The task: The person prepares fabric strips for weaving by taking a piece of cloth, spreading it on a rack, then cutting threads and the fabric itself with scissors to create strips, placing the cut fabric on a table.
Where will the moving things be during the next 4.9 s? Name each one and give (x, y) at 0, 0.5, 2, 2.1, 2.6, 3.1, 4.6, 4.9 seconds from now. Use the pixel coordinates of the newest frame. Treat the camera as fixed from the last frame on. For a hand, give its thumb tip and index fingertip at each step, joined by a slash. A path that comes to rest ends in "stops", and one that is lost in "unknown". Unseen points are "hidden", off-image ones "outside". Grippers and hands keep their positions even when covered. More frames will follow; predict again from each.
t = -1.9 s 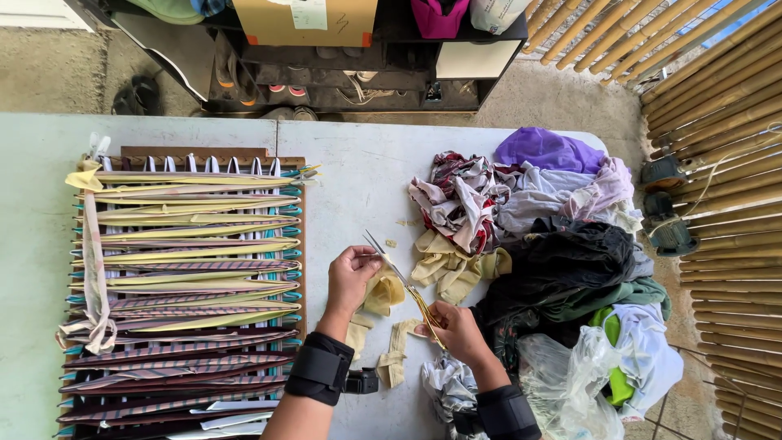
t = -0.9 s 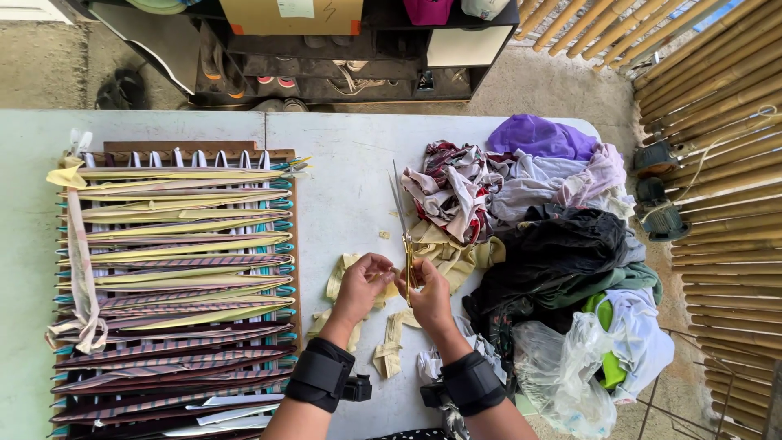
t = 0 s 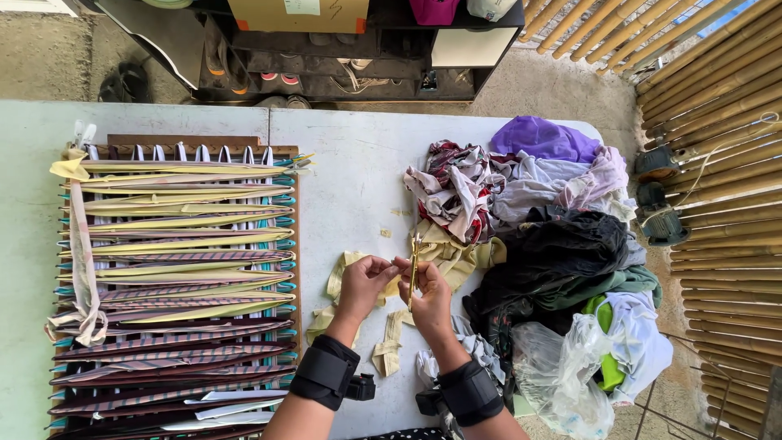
gold-handled scissors: (414, 254) (419, 254) (399, 280) (399, 280) (400, 279) (401, 278) (411, 270) (438, 276)
long yellow fabric strip: (385, 286) (383, 290) (378, 287) (379, 287) (381, 289) (383, 288) (357, 276) (360, 273)
left hand: (397, 266)/(393, 271) (389, 267)/(387, 259) (375, 256)/(378, 253) (376, 254)/(379, 253) (382, 261)/(385, 259) (380, 260)/(381, 261) (407, 304)/(408, 303) (402, 315)/(397, 299)
right hand: (401, 280)/(408, 272) (397, 281)/(408, 268) (399, 321)/(417, 312) (399, 321)/(417, 313) (398, 320)/(418, 316) (400, 316)/(415, 318) (408, 308)/(413, 301) (427, 295)/(432, 290)

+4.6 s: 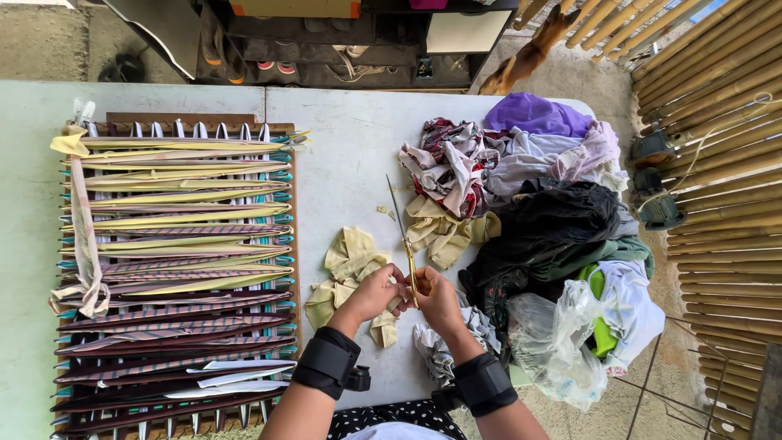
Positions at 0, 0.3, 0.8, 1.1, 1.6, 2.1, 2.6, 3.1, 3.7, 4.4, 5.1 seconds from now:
gold-handled scissors: (407, 248) (437, 255) (516, 233) (506, 238) (463, 250) (421, 237) (403, 239) (383, 228) (367, 227) stops
long yellow fabric strip: (354, 257) (357, 254) (313, 239) (278, 248) (323, 236) (314, 237) (306, 248) (287, 244) (283, 245) stops
second yellow fabric strip: (444, 232) (444, 232) (444, 232) (444, 232) (444, 232) (444, 232) (444, 232) (444, 232) (431, 219) (417, 251) (418, 241)
left hand: (404, 283)/(405, 283) (399, 294)/(394, 280) (259, 227)/(261, 216) (210, 214)/(202, 228) (311, 248)/(309, 237) (393, 277)/(403, 275) (275, 236)/(289, 240) (342, 262)/(347, 267) (343, 266)/(347, 272) (341, 271)/(346, 275) (374, 292)/(372, 262)
right hand: (405, 288)/(409, 281) (424, 275)/(428, 270) (492, 258)/(497, 257) (488, 262)/(493, 262) (455, 266)/(459, 262) (418, 266)/(416, 260) (405, 268)/(406, 267) (392, 273)/(398, 267) (471, 216)/(470, 189) (440, 256)/(442, 254) (375, 274)/(374, 275)

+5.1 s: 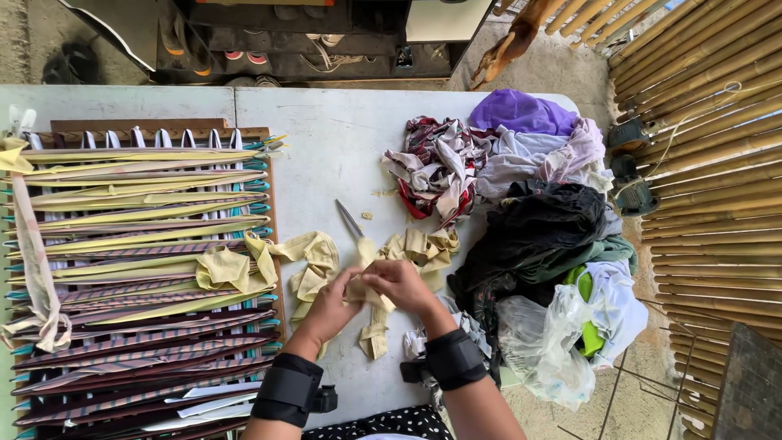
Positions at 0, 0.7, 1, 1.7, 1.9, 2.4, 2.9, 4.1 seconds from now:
long yellow fabric strip: (266, 257) (264, 248) (261, 245) (263, 246) (262, 239) (259, 256) stops
second yellow fabric strip: (413, 254) (411, 276) (411, 271) (411, 271) (411, 271) (421, 273) (389, 278) (324, 270)
left hand: (365, 300)/(363, 269) (338, 305)/(345, 302) (343, 306)/(348, 301) (342, 297)/(343, 287) (340, 286)/(343, 269) (327, 289)/(323, 262) (374, 280)/(369, 273) (304, 241)/(306, 225)
right hand: (366, 282)/(365, 281) (428, 278)/(428, 277) (399, 256)/(378, 242) (416, 245)/(404, 230) (433, 243)/(424, 229) (413, 264)/(409, 260) (415, 258)/(409, 253) (387, 274)/(384, 269)

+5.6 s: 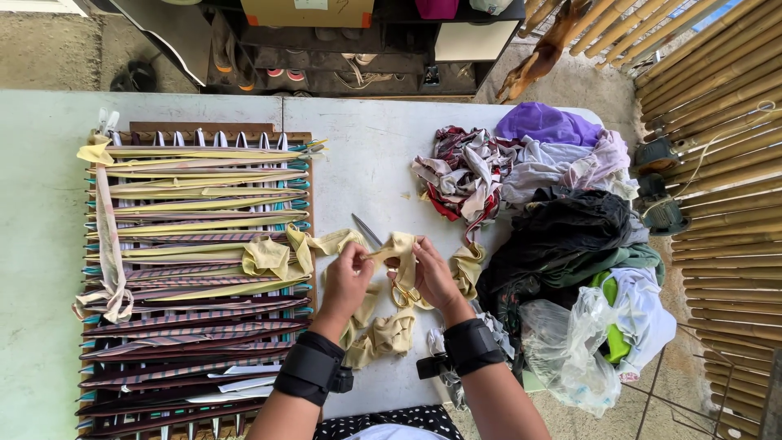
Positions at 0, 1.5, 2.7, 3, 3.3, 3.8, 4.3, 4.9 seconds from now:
gold-handled scissors: (371, 237) (371, 237) (422, 265) (425, 276) (415, 278) (400, 265) (399, 268) (405, 224)
second yellow fabric strip: (393, 287) (375, 314) (366, 308) (365, 308) (365, 314) (368, 317) stops
left hand: (372, 259)/(366, 257) (365, 262)/(358, 261) (363, 241)/(366, 229) (368, 244)/(373, 219) (372, 267)/(379, 239) (381, 272)/(386, 251) (378, 271)/(383, 253) (383, 264)/(390, 238)
right hand: (416, 243)/(404, 241) (375, 266)/(375, 259) (440, 304)/(435, 276) (453, 313)/(437, 291) (445, 314)/(427, 293) (438, 296)/(412, 287) (427, 304)/(411, 290) (388, 260)/(396, 239)

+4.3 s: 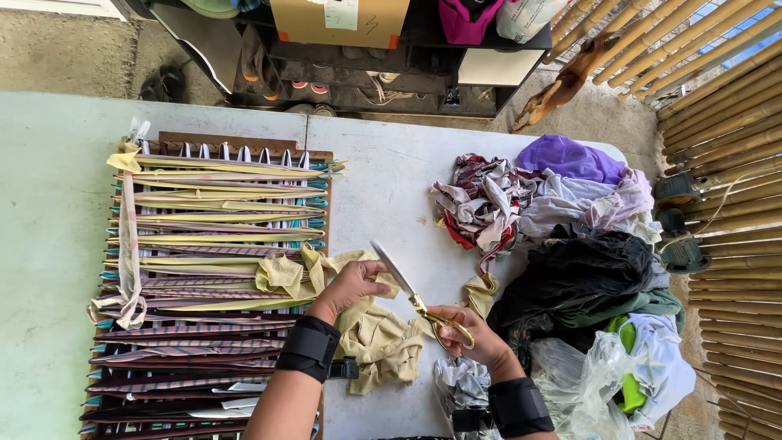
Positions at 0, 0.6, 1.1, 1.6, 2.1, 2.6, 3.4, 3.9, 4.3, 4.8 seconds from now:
gold-handled scissors: (417, 302) (424, 253) (432, 251) (431, 255) (441, 249) stops
left hand: (390, 290)/(396, 272) (396, 285)/(404, 259) (378, 278)/(393, 261) (393, 276)/(391, 269) (400, 281)/(406, 276) (406, 282)/(408, 275) (402, 288)/(399, 278) (401, 286)/(397, 284) stops
right hand: (439, 329)/(423, 312) (401, 281)/(410, 260) (403, 287)/(420, 257) (401, 298)/(415, 264) (407, 285)/(427, 254) stops

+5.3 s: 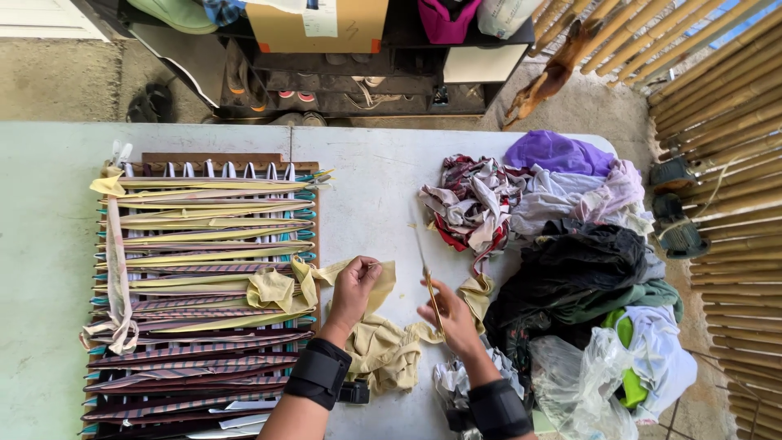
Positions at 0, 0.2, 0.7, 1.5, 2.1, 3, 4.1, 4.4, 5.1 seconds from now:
gold-handled scissors: (428, 276) (419, 300) (407, 291) (416, 288) (432, 271) (422, 260) (404, 302) (408, 301) (424, 319)
left hand: (378, 267)/(380, 268) (375, 259)/(378, 260) (380, 265)/(380, 267) (398, 267)/(401, 268) (407, 280)/(408, 279) (390, 279)/(389, 275) (378, 273)/(378, 273) (393, 281)/(392, 281) (339, 264)/(335, 257)
right hand: (418, 310)/(424, 284) (414, 337)/(424, 300) (401, 332)/(414, 297) (405, 321)/(418, 298) (414, 306)/(426, 278) (403, 294)/(415, 265) (398, 342)/(410, 310) (400, 335)/(408, 310) (423, 353)/(429, 318)

